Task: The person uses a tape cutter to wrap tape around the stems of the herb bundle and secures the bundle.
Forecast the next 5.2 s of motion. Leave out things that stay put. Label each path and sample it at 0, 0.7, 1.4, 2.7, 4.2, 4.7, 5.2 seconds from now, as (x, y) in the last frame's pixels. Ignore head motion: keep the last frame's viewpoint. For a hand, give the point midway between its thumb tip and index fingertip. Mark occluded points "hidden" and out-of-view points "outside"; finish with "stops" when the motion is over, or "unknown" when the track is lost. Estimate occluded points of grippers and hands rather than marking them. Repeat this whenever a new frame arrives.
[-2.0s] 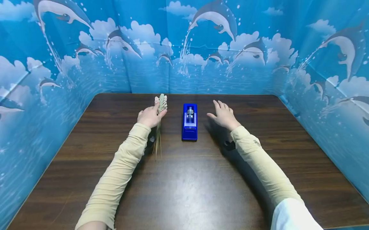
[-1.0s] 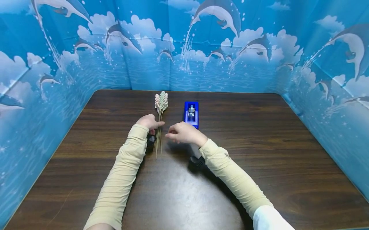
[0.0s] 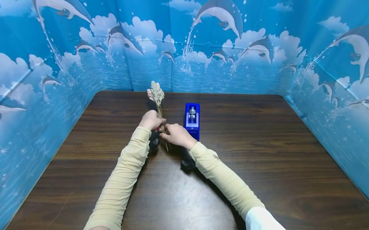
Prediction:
pink and green herb bundle: (157, 100) (134, 77) (135, 84) (144, 125) (146, 134) (151, 138) (153, 135)
left hand: (159, 124) (162, 99) (175, 98) (183, 125) (185, 137) (190, 133) (190, 127)
right hand: (159, 135) (166, 111) (181, 106) (193, 124) (188, 119) (190, 117) (191, 120)

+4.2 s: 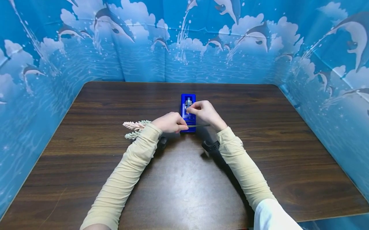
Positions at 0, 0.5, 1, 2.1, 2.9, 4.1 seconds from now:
pink and green herb bundle: (140, 128) (146, 132) (148, 129) (146, 118) (136, 114) (136, 113)
blue tape dispenser: (188, 113) (189, 110) (189, 105) (190, 101) stops
left hand: (182, 130) (187, 126) (186, 120) (183, 119) (177, 116) (177, 115)
right hand: (184, 112) (186, 110) (187, 112) (190, 110) (192, 108) (189, 111)

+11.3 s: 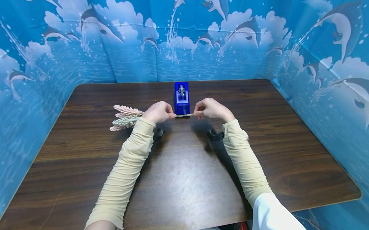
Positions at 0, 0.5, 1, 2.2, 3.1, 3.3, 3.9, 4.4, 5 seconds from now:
left hand: (168, 117) (168, 117) (169, 117) (170, 114) (169, 114) (169, 113) (171, 113) (171, 111) (173, 110)

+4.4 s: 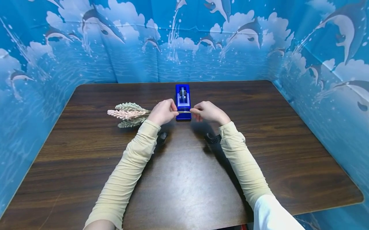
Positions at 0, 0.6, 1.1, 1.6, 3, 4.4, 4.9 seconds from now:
pink and green herb bundle: (135, 114) (134, 113) (135, 115) (136, 121) (128, 130) (131, 122) (133, 122)
left hand: (172, 112) (174, 111) (174, 111) (171, 116) (177, 120) stops
right hand: (188, 114) (188, 112) (188, 112) (189, 115) (185, 120) (193, 121) (192, 120)

